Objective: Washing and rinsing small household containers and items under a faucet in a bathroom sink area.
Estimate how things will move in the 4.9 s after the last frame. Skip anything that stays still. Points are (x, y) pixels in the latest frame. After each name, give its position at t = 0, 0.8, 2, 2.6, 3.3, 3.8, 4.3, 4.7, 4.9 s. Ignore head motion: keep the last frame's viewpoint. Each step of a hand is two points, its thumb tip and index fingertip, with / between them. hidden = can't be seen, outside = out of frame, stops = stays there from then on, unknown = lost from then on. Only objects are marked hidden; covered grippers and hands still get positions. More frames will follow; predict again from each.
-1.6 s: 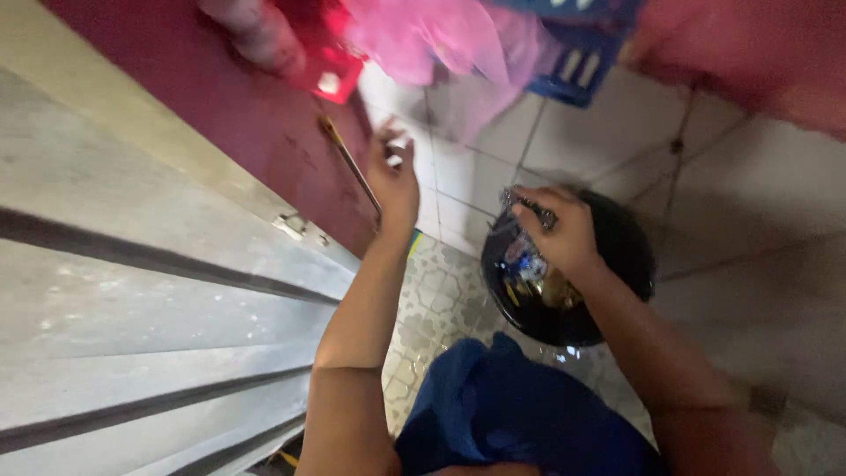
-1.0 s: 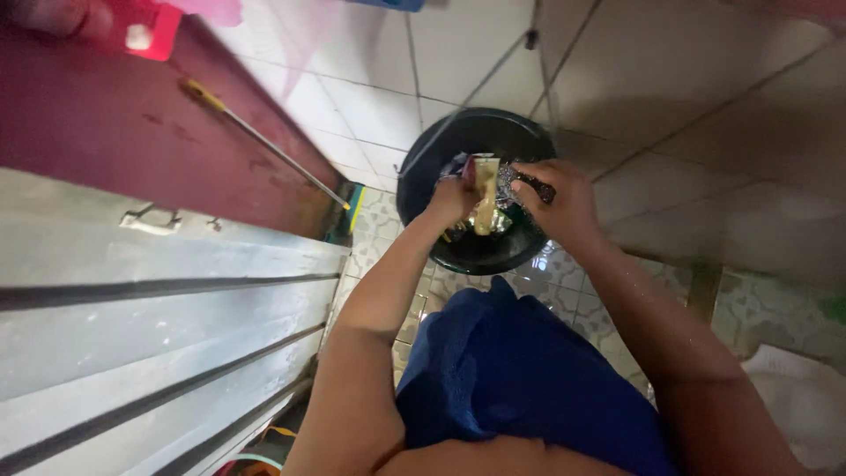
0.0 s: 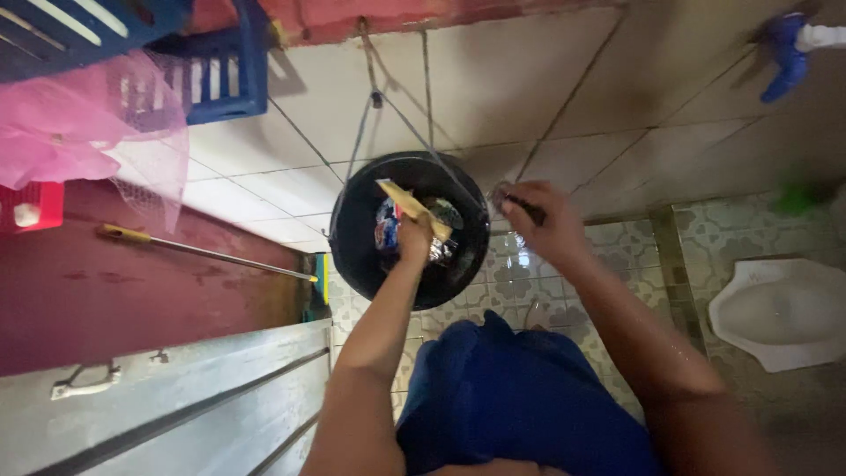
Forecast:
steel wool scourer: (510, 200) hidden (630, 181) (708, 168) (698, 182) (645, 184) (677, 155) (635, 169) (671, 152)
yellow tube with black cap: (412, 208) (536, 190) (636, 209) (650, 198) (687, 170) (691, 158) (656, 187) (635, 186) (639, 194)
white faucet handle: (822, 37) (788, 87) outside stops
left hand: (426, 213)/(417, 207) (526, 220)/(523, 207) (590, 173)/(627, 193) (616, 202)/(635, 212) (623, 194)/(640, 172) (622, 198)/(617, 184) (613, 220)/(617, 179) (591, 173)/(608, 171) (592, 174)/(609, 181)
right hand: (505, 209)/(508, 191) (723, 103)/(755, 91) (627, 196)/(633, 176) (732, 171)/(696, 146) (707, 163)/(699, 163) (630, 182)/(658, 159) (650, 160)/(666, 145) (631, 178)/(644, 153) (653, 155)/(667, 135)

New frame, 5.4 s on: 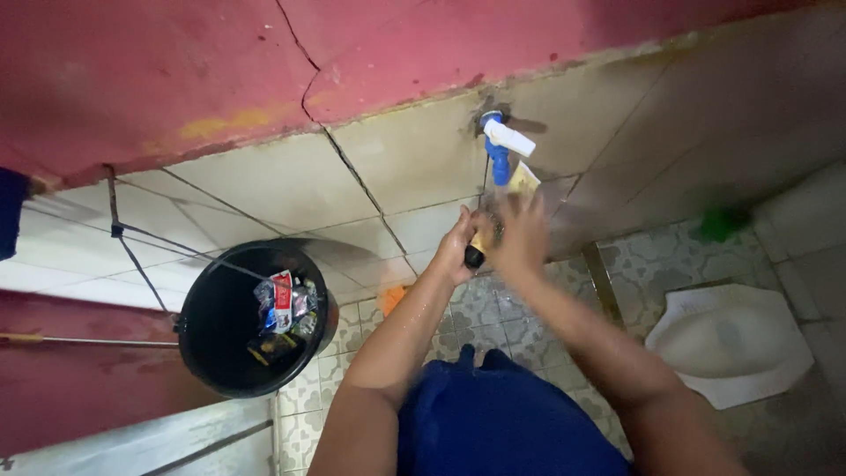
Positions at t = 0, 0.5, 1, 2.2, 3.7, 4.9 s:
steel wool scourer: (494, 219) (521, 219) (550, 141) (305, 280) (38, 379) outside
yellow tube with black cap: (501, 216) (510, 216) (505, 208) (181, 353) outside outside
white faucet handle: (509, 138) (509, 138) (504, 136) (446, 157) hidden hidden
left hand: (461, 205)/(494, 210) (492, 209)/(506, 213) (487, 222)/(495, 199) (261, 335)/(259, 299) outside outside
right hand: (491, 239)/(502, 190) (511, 220)/(520, 197) (525, 140)/(538, 118) (294, 275)/(286, 248) outside/(7, 363) outside

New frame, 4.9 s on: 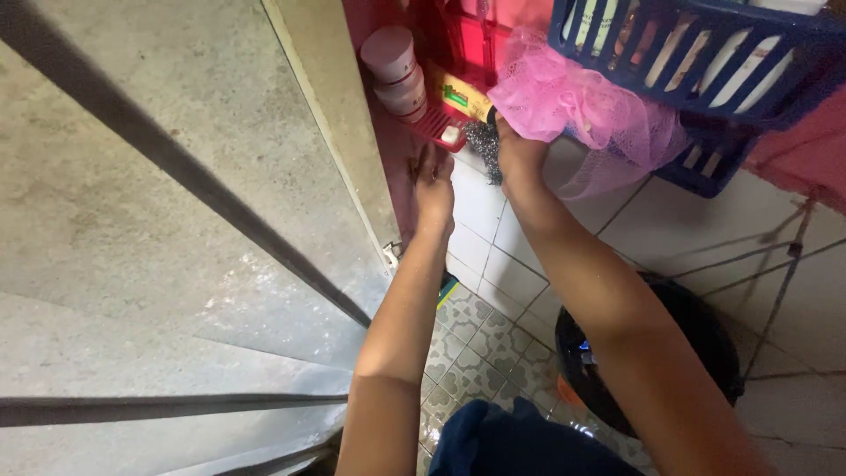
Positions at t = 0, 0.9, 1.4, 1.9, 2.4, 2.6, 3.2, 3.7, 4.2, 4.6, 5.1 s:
steel wool scourer: (485, 147) (502, 180) (564, 257) (648, 336) (683, 358) (693, 362) (764, 382) outside outside (840, 450) outside
red and white toothpaste tube: hidden hidden hidden (588, 319) (573, 300) (565, 302) (582, 330) (751, 394) (819, 419) (803, 407) outside
left hand: (450, 160)/(430, 142) (460, 190)/(446, 166) (520, 254)/(526, 238) (583, 322)/(589, 322) (591, 332)/(575, 319) (570, 338)/(557, 320) (582, 322)/(582, 323) (731, 391)/(727, 389) (802, 421)/(803, 418) (797, 401)/(786, 407) (819, 431)/outside
right hand: (498, 110)/(528, 95) (515, 146)/(519, 136) (573, 232)/(566, 231) (658, 314)/(652, 310) (701, 349)/(695, 344) (711, 353)/(702, 348) (789, 379)/(783, 371) outside outside outside/(835, 419) outside

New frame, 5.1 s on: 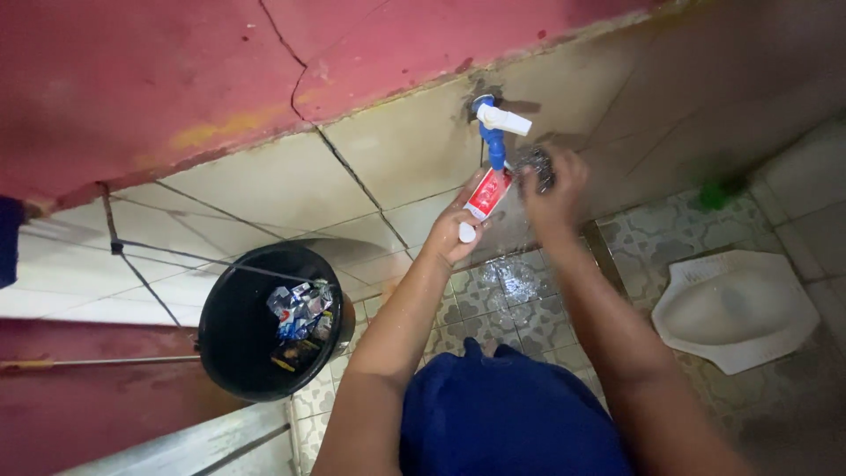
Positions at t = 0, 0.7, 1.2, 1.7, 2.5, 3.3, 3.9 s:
steel wool scourer: (534, 169) (521, 189) (529, 193) (504, 191) (487, 205) (528, 160) (507, 201)
red and white toothpaste tube: (486, 196) (498, 198) (502, 191) (489, 213) (493, 178) (502, 204) (487, 211)
left hand: (480, 222)/(484, 172) (490, 242)/(500, 204) (492, 217)/(494, 208) (488, 234)/(493, 205) (464, 183)/(494, 190) (492, 223)/(500, 203) (488, 194)/(496, 189)
right hand: (526, 174)/(541, 152) (511, 157)/(519, 154) (521, 169)/(530, 165) (502, 178)/(505, 165) (486, 211)/(480, 194) (536, 156)/(538, 144) (496, 204)/(502, 183)

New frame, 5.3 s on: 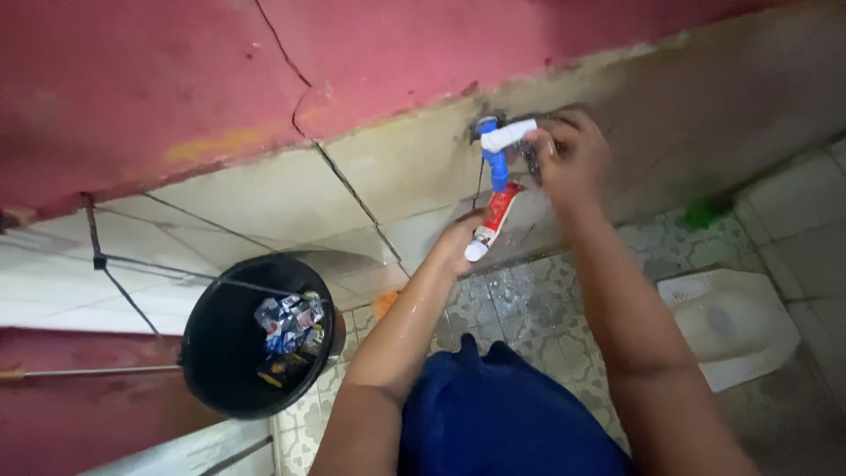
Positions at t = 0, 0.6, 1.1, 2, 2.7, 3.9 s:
steel wool scourer: (539, 152) (508, 230) (409, 246) (137, 421) (4, 406) (55, 364)
red and white toothpaste tube: (497, 212) (473, 219) (380, 259) (67, 434) outside outside
white faucet handle: (509, 135) (522, 116) (522, 116) hidden hidden hidden
left hand: (488, 210)/(497, 209) (470, 232)/(473, 226) (381, 267)/(389, 258) (77, 440)/(66, 426) outside outside
right hand: (533, 134)/(537, 127) (490, 210)/(490, 208) (383, 247)/(389, 229) (104, 420)/(113, 401) outside (12, 356)/(26, 351)

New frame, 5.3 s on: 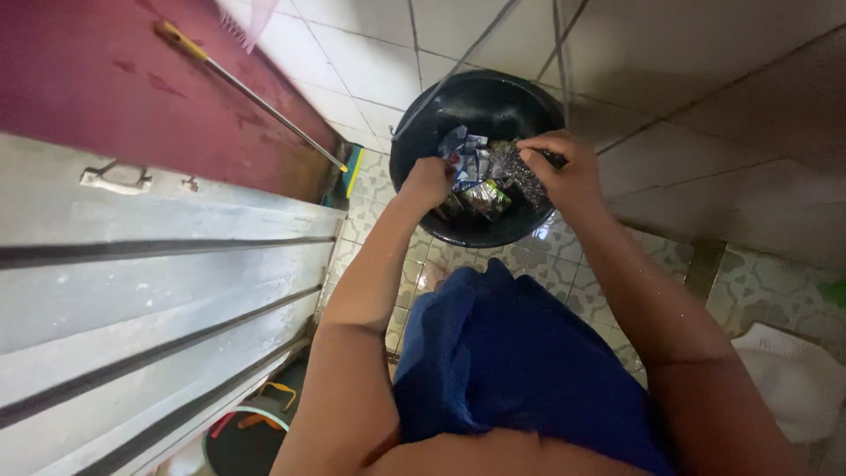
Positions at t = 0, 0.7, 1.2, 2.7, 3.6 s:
steel wool scourer: (520, 171) (566, 182) (573, 178) (554, 186) (580, 222)
left hand: (453, 172)/(449, 170) (464, 175)/(466, 167) (475, 153)/(482, 143) (439, 188)/(437, 178) (557, 233)/(564, 224)
right hand: (521, 153)/(521, 146) (574, 167)/(573, 159) (577, 166)/(578, 157) (557, 178)/(559, 163) (589, 209)/(590, 194)

